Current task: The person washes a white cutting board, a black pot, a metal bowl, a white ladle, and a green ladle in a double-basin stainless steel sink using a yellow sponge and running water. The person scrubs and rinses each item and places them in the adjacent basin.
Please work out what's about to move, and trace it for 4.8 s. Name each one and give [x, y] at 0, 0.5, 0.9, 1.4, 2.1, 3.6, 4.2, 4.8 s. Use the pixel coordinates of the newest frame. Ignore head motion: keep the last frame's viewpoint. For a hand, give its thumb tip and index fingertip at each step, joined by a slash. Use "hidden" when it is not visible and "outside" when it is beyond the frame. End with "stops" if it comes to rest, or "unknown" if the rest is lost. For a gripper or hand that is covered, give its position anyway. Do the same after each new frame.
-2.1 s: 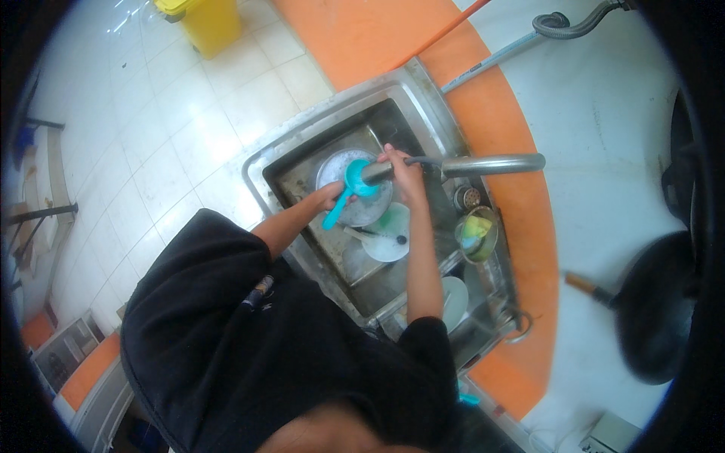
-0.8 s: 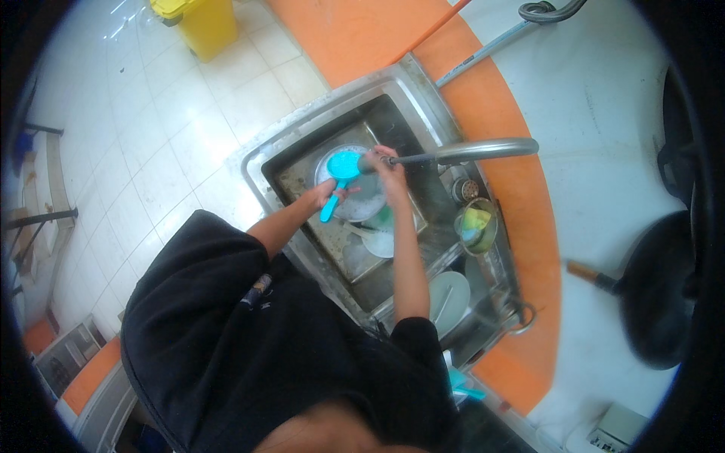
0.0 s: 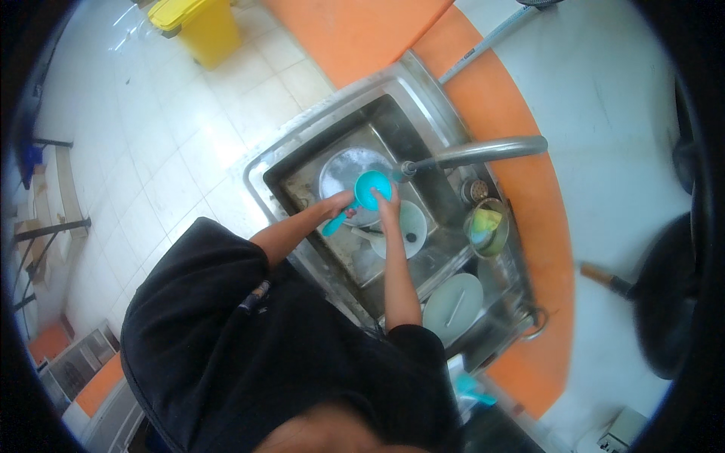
teal plastic ladle: [365, 196] [371, 187] [366, 190] [376, 185] [378, 181] [372, 165] [400, 172] [374, 137]
left hand: [362, 190]/[362, 201] [377, 175]/[375, 169] [369, 175]/[366, 170] [378, 170]/[376, 164] [377, 164]/[380, 164] [378, 162]/[376, 158] [382, 170]/[382, 170] [375, 162]/[376, 144]
right hand: [373, 189]/[383, 179] [392, 186]/[401, 175] [382, 163]/[400, 152] [398, 172]/[417, 157] [383, 180]/[388, 176] [386, 189]/[387, 185] [395, 202]/[397, 188] [383, 169]/[381, 155]

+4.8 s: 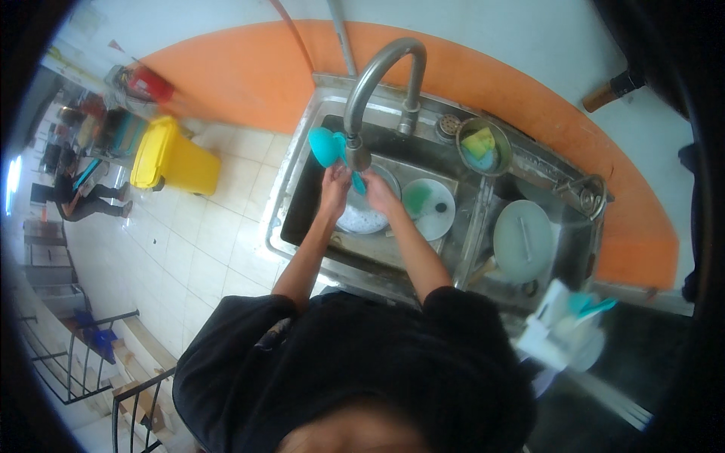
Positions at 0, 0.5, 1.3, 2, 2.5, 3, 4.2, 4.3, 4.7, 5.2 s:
teal plastic ladle: [336, 153] [371, 176] [580, 332] [572, 317] stops
white ladle and small black spoon: [414, 223] [414, 223] [414, 223] [414, 223] [414, 223] [424, 193] [362, 204] [360, 204] [364, 197] [357, 164]
left hand: [349, 170]/[343, 157] [365, 194]/[368, 190] [347, 200]/[346, 195] [371, 222]/[371, 202] [385, 226]/[379, 215] [354, 231]/[354, 223] [370, 183]/[370, 170] [374, 181]/[372, 168] [379, 170]/[371, 156] [353, 147]/[343, 147]
right hand: [361, 170]/[353, 162] [390, 204]/[393, 194] [590, 344]/[585, 348] [499, 272]/[504, 269] [430, 251]/[431, 247] [415, 202]/[429, 194] [367, 181]/[365, 177] [365, 181]/[362, 176] [374, 168]/[378, 159] [367, 186]/[365, 193]

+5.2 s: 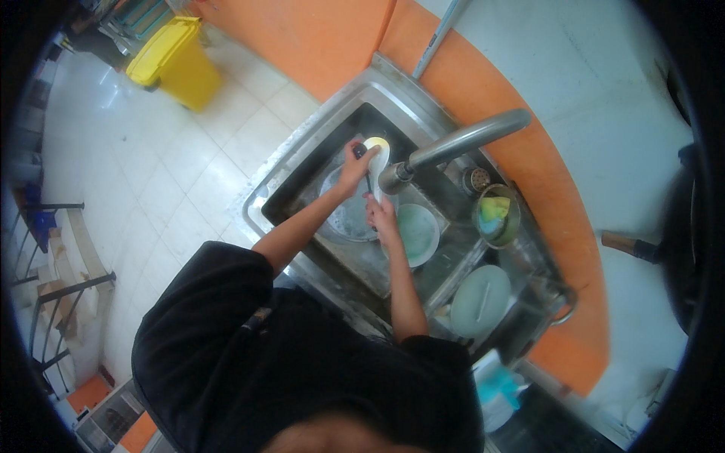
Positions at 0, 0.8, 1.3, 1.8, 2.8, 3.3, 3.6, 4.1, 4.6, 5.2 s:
white ladle and small black spoon: [375, 171] [380, 196] [373, 204] [366, 212] [311, 198] [293, 187] [294, 189] [306, 198] [290, 189] [291, 187]
steel bowl: [356, 203] [356, 203] [356, 203] [356, 203] [354, 203] [359, 198] [390, 190] [364, 194] [393, 192] [368, 161]
left hand: [379, 151]/[367, 143] [383, 187]/[380, 170] [369, 178]/[381, 174] [389, 189]/[397, 174] [313, 192]/[323, 188] [294, 170]/[302, 161] [302, 167]/[311, 163] [327, 156]/[334, 160] [292, 150]/[305, 155] [288, 148]/[294, 148]
right hand: [372, 195]/[366, 200] [386, 212]/[378, 221] [373, 229]/[381, 219] [385, 213]/[387, 203] [338, 239]/[340, 225] [390, 175]/[389, 181] [436, 185]/[422, 189] [420, 184]/[405, 186] [435, 213]/[421, 196] [412, 169]/[394, 168]

